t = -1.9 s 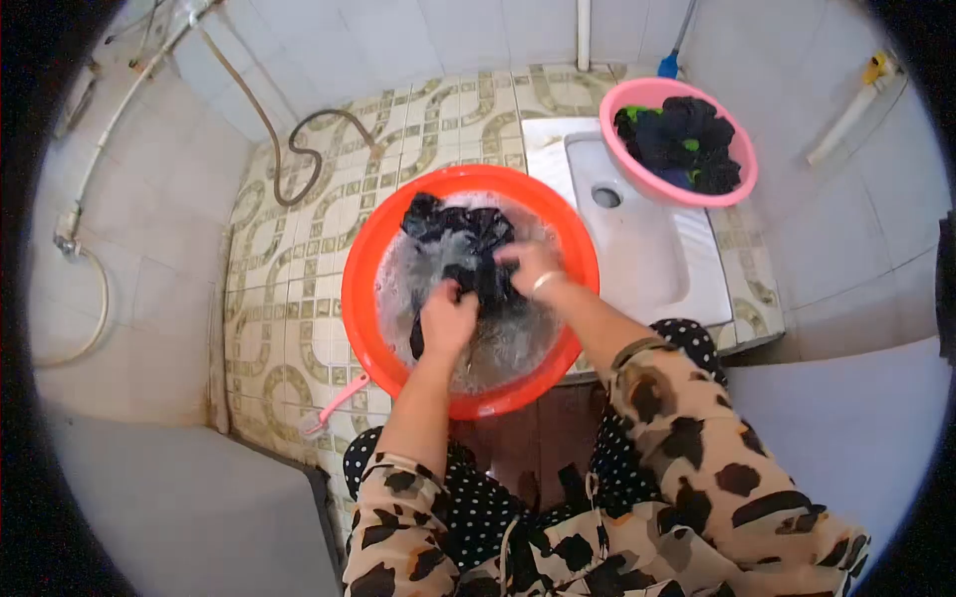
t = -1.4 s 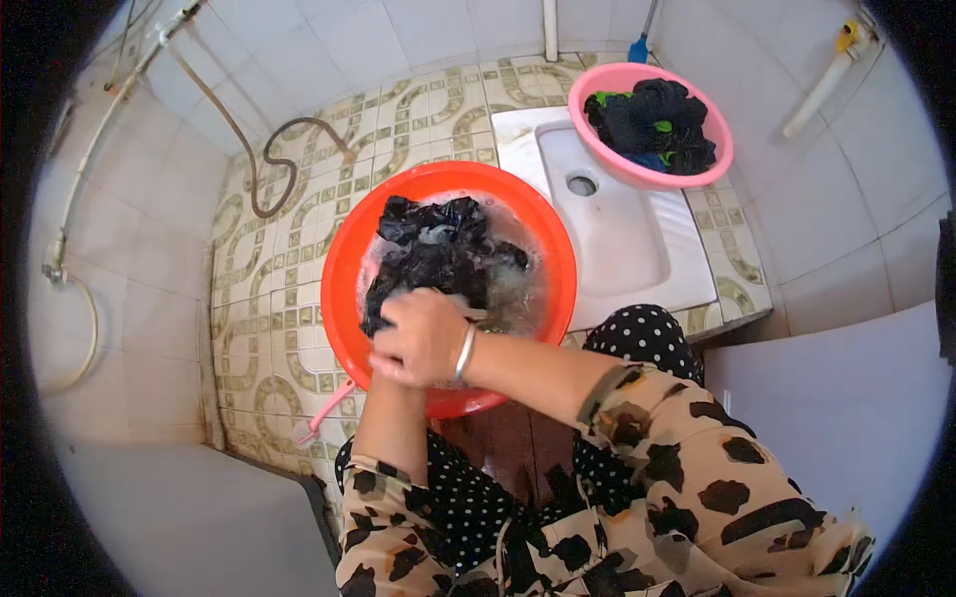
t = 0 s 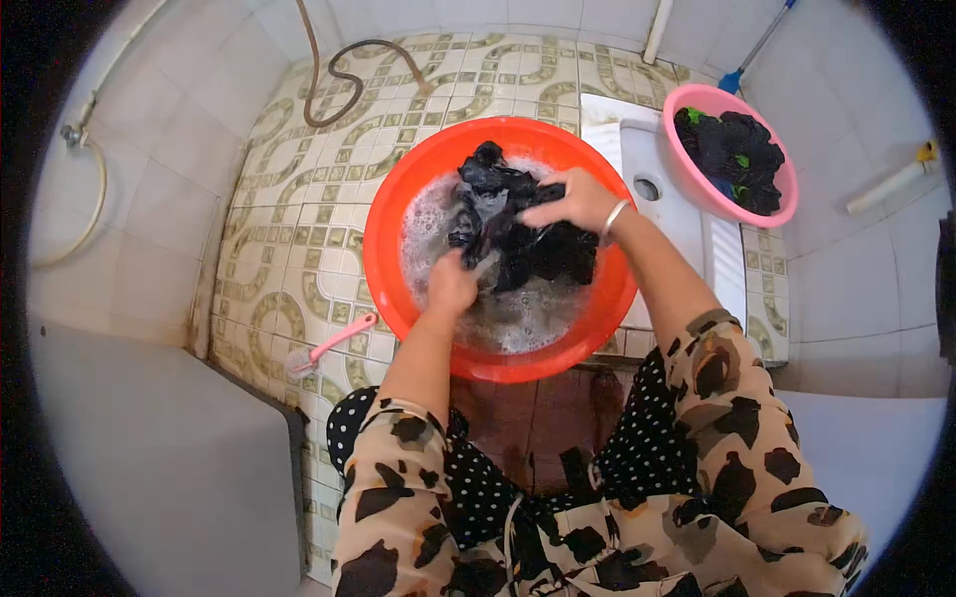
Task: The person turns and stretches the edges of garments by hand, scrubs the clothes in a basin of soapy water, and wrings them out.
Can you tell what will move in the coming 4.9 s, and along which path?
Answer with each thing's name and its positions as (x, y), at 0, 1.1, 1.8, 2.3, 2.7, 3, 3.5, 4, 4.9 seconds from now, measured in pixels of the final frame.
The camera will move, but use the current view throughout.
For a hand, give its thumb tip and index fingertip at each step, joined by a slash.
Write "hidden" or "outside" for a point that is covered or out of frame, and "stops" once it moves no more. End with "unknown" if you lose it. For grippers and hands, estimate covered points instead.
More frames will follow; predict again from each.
black garment: (515, 227) (522, 213) (509, 250) (531, 22) (514, 214) (502, 248) (506, 202) (508, 189) (536, 217)
left hand: (479, 270)/(465, 252) (478, 302)/(477, 257) (377, 218)/(383, 218) unknown
right hand: (526, 223)/(527, 205) (564, 273)/(542, 241) (628, 172)/(616, 170) unknown

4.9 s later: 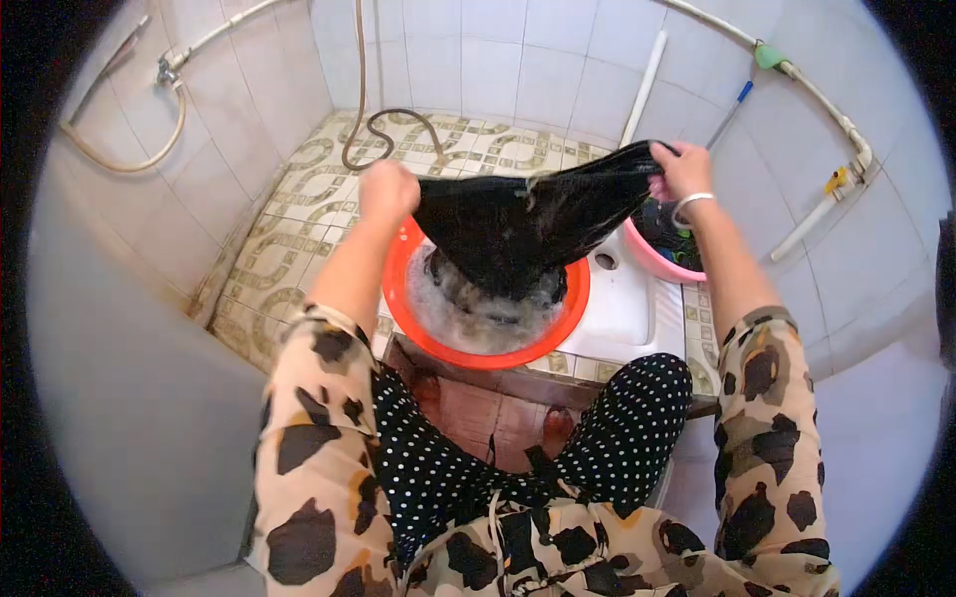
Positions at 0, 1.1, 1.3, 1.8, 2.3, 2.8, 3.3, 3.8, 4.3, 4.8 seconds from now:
black garment: (515, 224) (490, 281) (483, 283) (451, 242) (483, 264) (506, 161) (504, 267) (509, 131) (503, 289) (487, 145)
left hand: (404, 173)/(401, 182) (462, 301)/(473, 258) (463, 307)/(474, 273) (476, 282)/(473, 266) (447, 296)/(467, 276) (372, 58)/(389, 56) (459, 259)/(455, 243) outside (504, 183)/(531, 207) (471, 273)/(444, 218)
right hand: (651, 147)/(652, 155) (525, 290)/(517, 257) (513, 289)/(510, 261) (495, 256)/(496, 238) (556, 266)/(548, 268) (669, 54)/(652, 51) (595, 261)/(595, 232) (624, 4)/(613, 0) (508, 241)/(506, 220) outside

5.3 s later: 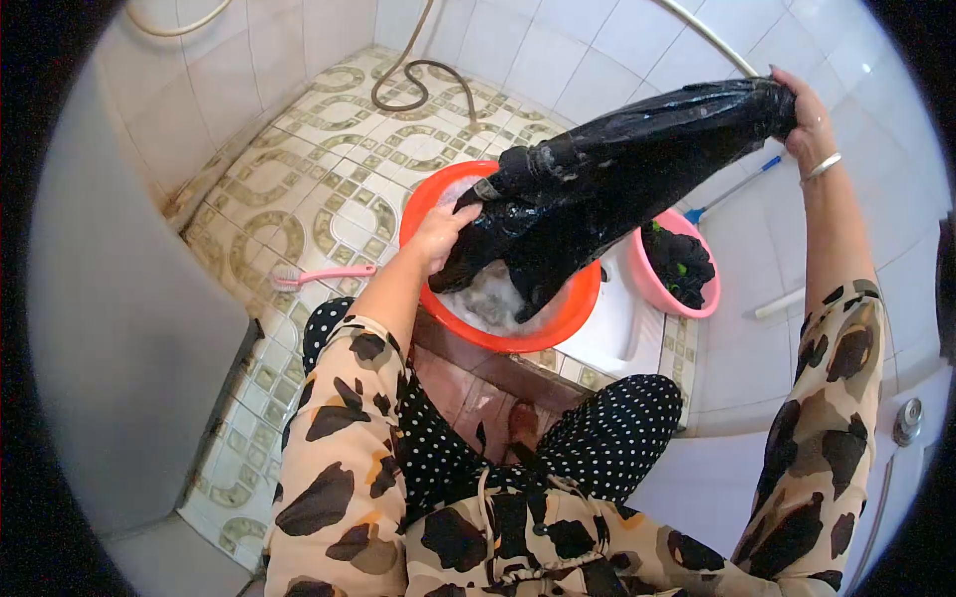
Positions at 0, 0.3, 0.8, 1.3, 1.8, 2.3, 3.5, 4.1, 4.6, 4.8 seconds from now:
black garment: (590, 179) (589, 170) (523, 242) (506, 248) (462, 235) (499, 249) (603, 154) (588, 174) (592, 216) (601, 221)
left hand: (481, 208)/(486, 201) (472, 208)/(478, 210) (464, 220)/(447, 202) unknown
right hand: (768, 66)/(764, 76) (750, 35)/(743, 44) (601, 192)/(595, 162) (530, 282)/(534, 249) (517, 264)/(522, 247) (548, 257)/(546, 236) (764, 157)/(750, 149) (576, 237)/(610, 173) (594, 211)/(595, 193) (601, 212)/(594, 202)

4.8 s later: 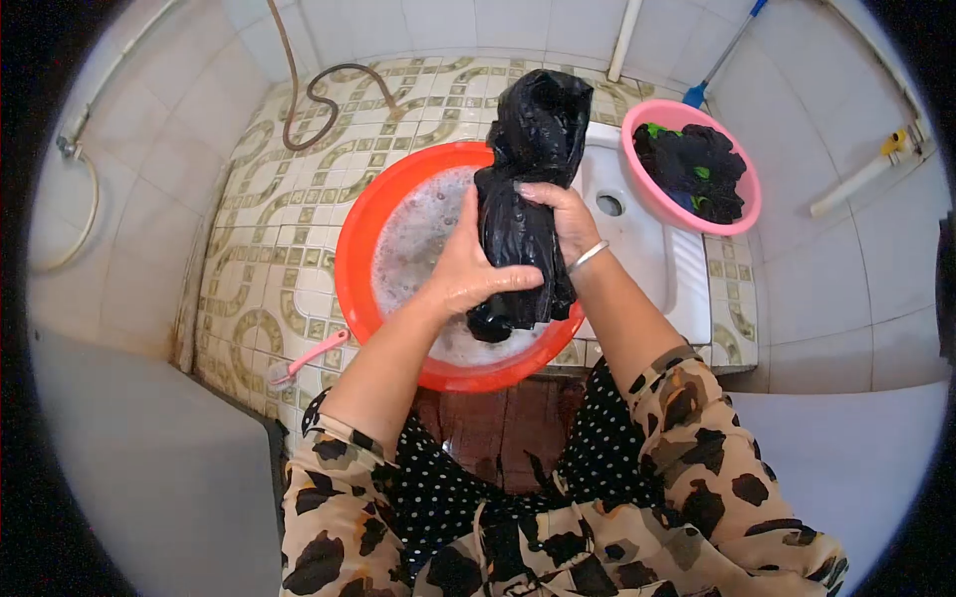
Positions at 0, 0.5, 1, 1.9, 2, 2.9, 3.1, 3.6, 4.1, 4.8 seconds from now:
black garment: (526, 206) (517, 230) (493, 219) (487, 220) (492, 237) (499, 258) (510, 288) (456, 271) (492, 247) (501, 271)
left hand: (537, 279)/(480, 186) (527, 292)/(493, 224) (512, 280)/(492, 225) (528, 257)/(507, 225) (508, 251)/(508, 235) (537, 322)/(532, 309) (535, 349)/(514, 327) (446, 323)/(479, 287) (495, 261)/(512, 254) (500, 295)/(512, 274)
right hand: (522, 192)/(509, 179) (511, 191)/(496, 194) (529, 179)/(489, 170) (479, 225)/(495, 160) (498, 209)/(497, 182) (467, 133)/(491, 145) (453, 228)/(476, 194) (608, 109)/(544, 122) (475, 109)/(478, 121) (525, 103)/(478, 137)

